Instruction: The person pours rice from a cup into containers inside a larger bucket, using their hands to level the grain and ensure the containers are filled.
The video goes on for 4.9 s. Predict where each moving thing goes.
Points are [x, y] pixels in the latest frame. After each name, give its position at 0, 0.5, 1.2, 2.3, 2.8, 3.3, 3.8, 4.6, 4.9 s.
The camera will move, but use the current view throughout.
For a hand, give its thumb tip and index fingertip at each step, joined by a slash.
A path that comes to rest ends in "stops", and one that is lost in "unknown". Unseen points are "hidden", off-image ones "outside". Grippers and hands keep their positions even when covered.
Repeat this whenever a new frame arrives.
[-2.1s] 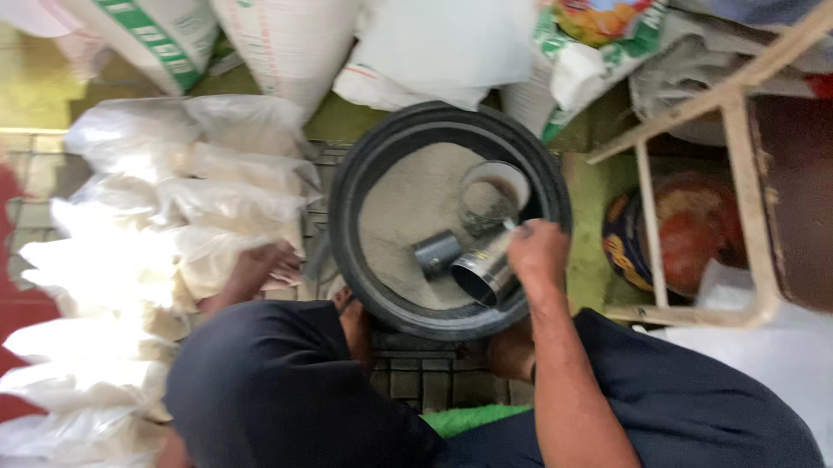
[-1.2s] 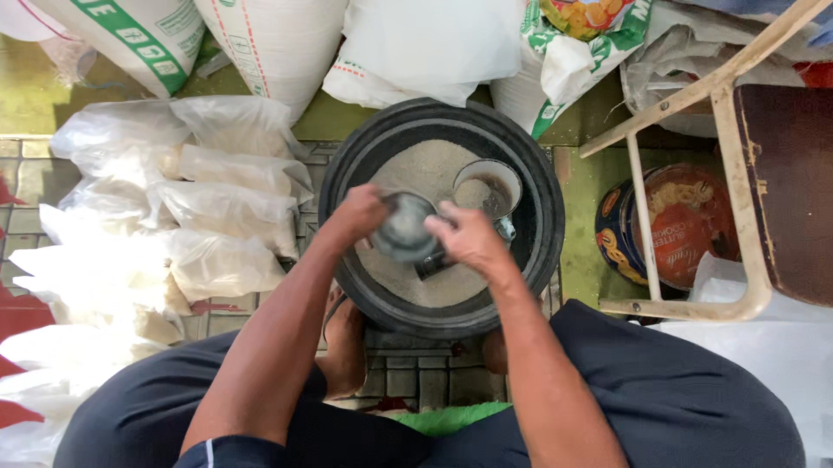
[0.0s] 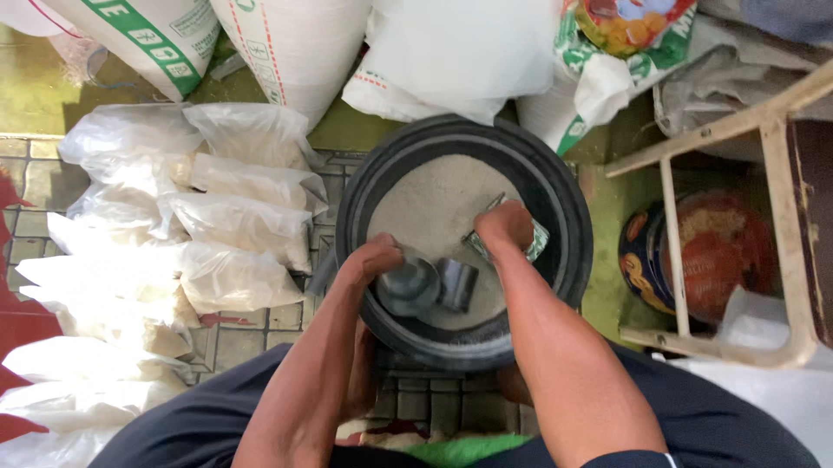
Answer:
large steel measuring cup: [407, 285] [417, 276] [421, 286] [428, 205] [435, 199] stops
small dark metal measuring cup: [456, 285] [456, 285] [456, 285] [456, 285] [481, 300] [484, 304] [448, 268] [455, 278] [457, 276]
green and white enamel mug: [510, 231] [476, 190] [452, 214] [517, 204] [528, 235] [539, 253] [546, 258] [544, 272] [555, 266]
left hand: [396, 248]/[398, 256] [388, 220]/[386, 230] [448, 218]/[442, 202] [424, 216]/[418, 224] [465, 311]/[470, 254] [462, 314]/[484, 272] [435, 253]/[430, 257] [435, 270]/[433, 273] [432, 276]/[429, 273]
right hand: [493, 223]/[495, 227] [446, 187]/[449, 198] [471, 221]/[482, 232] [550, 197]/[559, 220] [551, 229]/[567, 243] [566, 264]/[574, 272] [570, 266]/[584, 279] [543, 268]/[575, 303] [543, 265]/[579, 301]

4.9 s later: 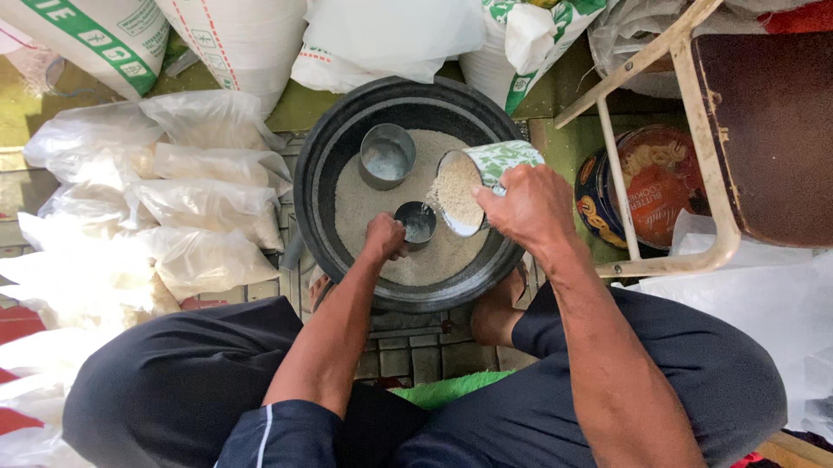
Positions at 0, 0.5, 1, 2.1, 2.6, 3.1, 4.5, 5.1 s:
green and white enamel mug: [484, 186] [479, 187] [484, 184] [501, 154] [489, 151] [500, 143] [503, 138] [516, 123]
left hand: [399, 237]/[397, 236] [403, 233]/[401, 234] [377, 205]/[376, 214] [211, 153]/[210, 159] [220, 166]/[214, 187] [226, 167]/[218, 192] [235, 162]/[227, 186] [235, 159]/[223, 188]
right hand: [472, 184]/[509, 214] [467, 189]/[498, 211] [472, 188]/[505, 203] [482, 170]/[544, 190] [468, 169]/[531, 187] [476, 164]/[532, 170] [475, 168]/[532, 174] [482, 160]/[533, 160]

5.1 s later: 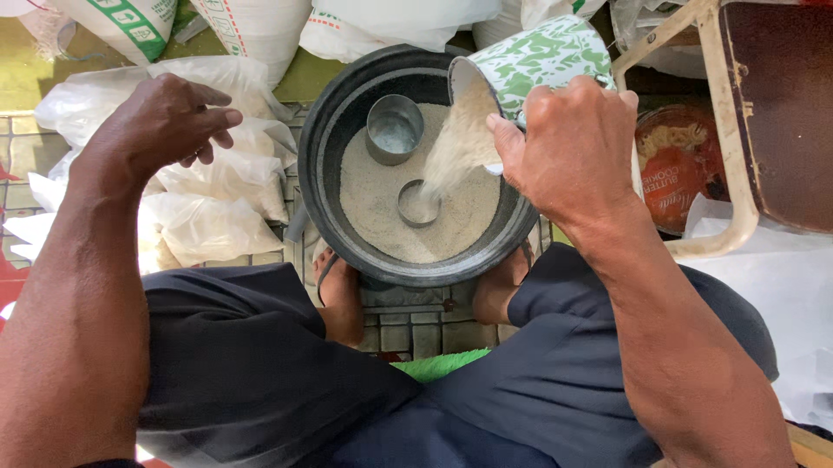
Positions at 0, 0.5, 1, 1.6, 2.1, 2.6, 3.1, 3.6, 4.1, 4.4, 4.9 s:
green and white enamel mug: [527, 83] [517, 84] [523, 72] [510, 77] [516, 76] [517, 74] [521, 76] [492, 137] [476, 159] [468, 138] [464, 146]
left hand: [237, 116]/[225, 146] [237, 114]/[223, 145] [237, 113]/[226, 141] [233, 114]/[222, 141] [234, 114]/[229, 128] [235, 113]/[230, 111] [243, 118]/[233, 114] [324, 152]/[321, 150] [375, 143]/[361, 156] [373, 129]/[365, 147] [303, 154]/[300, 167]
right hand: [490, 124]/[544, 124] [474, 131]/[530, 125] [478, 122]/[535, 117] [468, 133]/[525, 127] [470, 129]/[524, 114] [469, 132]/[526, 127] [475, 128]/[531, 123] [519, 143]/[521, 162] [497, 172]/[493, 185] [484, 160]/[480, 177] [487, 210]/[490, 210]

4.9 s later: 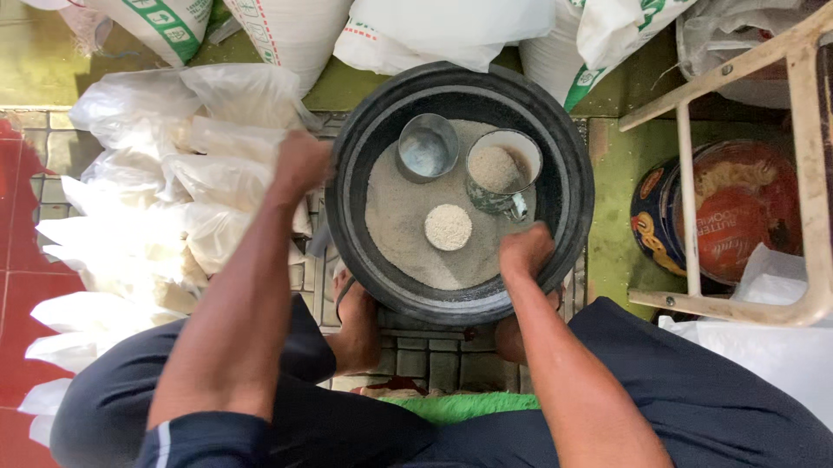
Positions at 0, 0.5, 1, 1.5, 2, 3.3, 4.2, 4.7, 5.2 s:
gray leveling pipe: [319, 242] [316, 213] [232, 222] [429, 228] [444, 245] [426, 201] [320, 212] hidden hidden
left hand: [332, 167]/[328, 179] [329, 239]/[325, 232] [202, 251]/[199, 237] [368, 232]/[374, 223] [409, 247]/[408, 231] [396, 168]/[373, 158] [334, 207]/[335, 204] [313, 205]/[318, 220] [405, 145]/[386, 138]
right hand: [520, 237]/[523, 236] [504, 239]/[500, 240] [500, 232]/[496, 233] [469, 235]/[472, 204] [482, 260]/[482, 245] [474, 245]/[470, 238] [481, 219]/[476, 216] [448, 241]/[472, 217] [436, 242]/[449, 200]

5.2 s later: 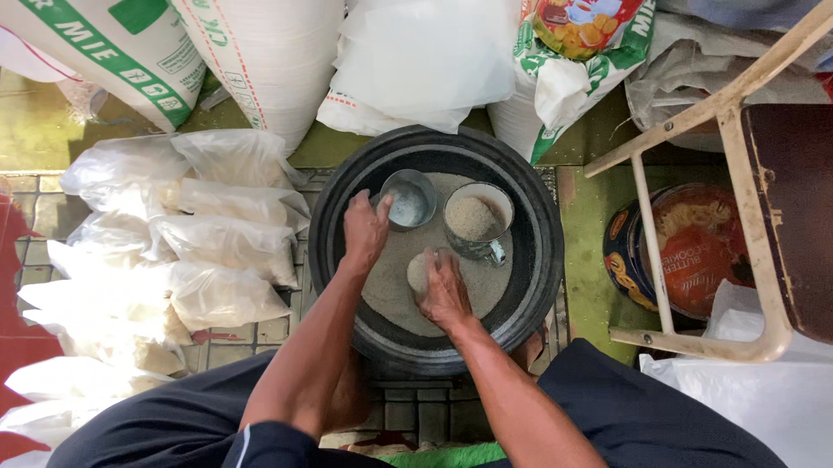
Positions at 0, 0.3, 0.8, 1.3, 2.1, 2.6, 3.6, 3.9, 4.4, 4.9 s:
large steel measuring cup: [407, 200] [405, 208] [408, 230] stops
small dark metal measuring cup: [424, 274] [431, 276] [446, 256] [432, 266] [467, 234] [465, 195] [456, 173] [457, 168] [458, 169] [463, 162]
left hand: [386, 200]/[367, 193] [390, 218]/[383, 213] [394, 228]/[389, 251] [415, 252]/[430, 252] [335, 204]/[337, 206] [215, 171]/[227, 178] [218, 166]/[220, 175] [207, 167]/[210, 177] [201, 165]/[205, 176] [193, 167]/[198, 177]
right hand: [419, 291]/[429, 250] [423, 301]/[441, 256] [434, 280]/[461, 233] [422, 305]/[453, 239] [477, 236]/[499, 214] [478, 195]/[505, 168] [465, 171]/[491, 149] [468, 167]/[493, 145] stops

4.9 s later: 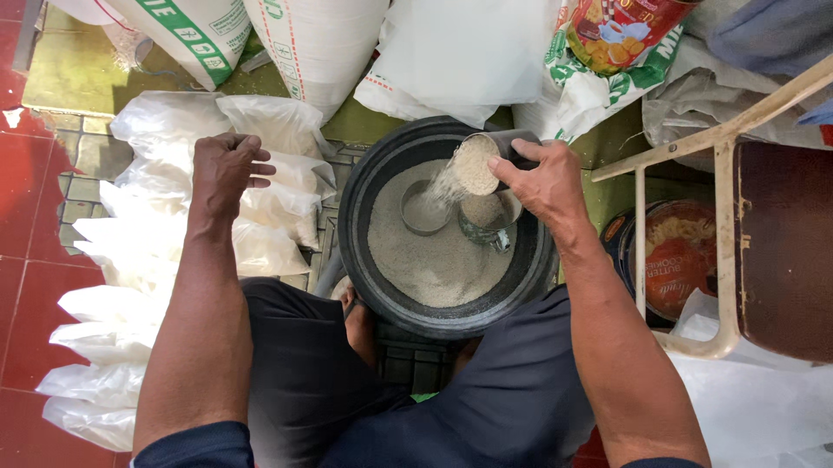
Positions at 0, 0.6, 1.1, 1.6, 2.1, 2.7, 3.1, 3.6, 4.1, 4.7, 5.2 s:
small dark metal measuring cup: [489, 161] [498, 159] [494, 155] [501, 142] [488, 141] [492, 131] [491, 131] [497, 129] [499, 135] stops
left hand: [257, 136]/[256, 143] [247, 136]/[248, 145] [245, 137]/[245, 146] [243, 138]/[244, 146] [243, 139]/[243, 146] [239, 138]/[239, 146] stops
right hand: [491, 162]/[514, 144] [494, 163]/[518, 143] [481, 164]/[508, 142] [487, 157]/[513, 134] [471, 162]/[495, 135] [472, 158]/[496, 132] [470, 157]/[494, 131] [473, 161]/[495, 133] [476, 166]/[497, 140] [465, 170]/[491, 146] [469, 170]/[493, 146]

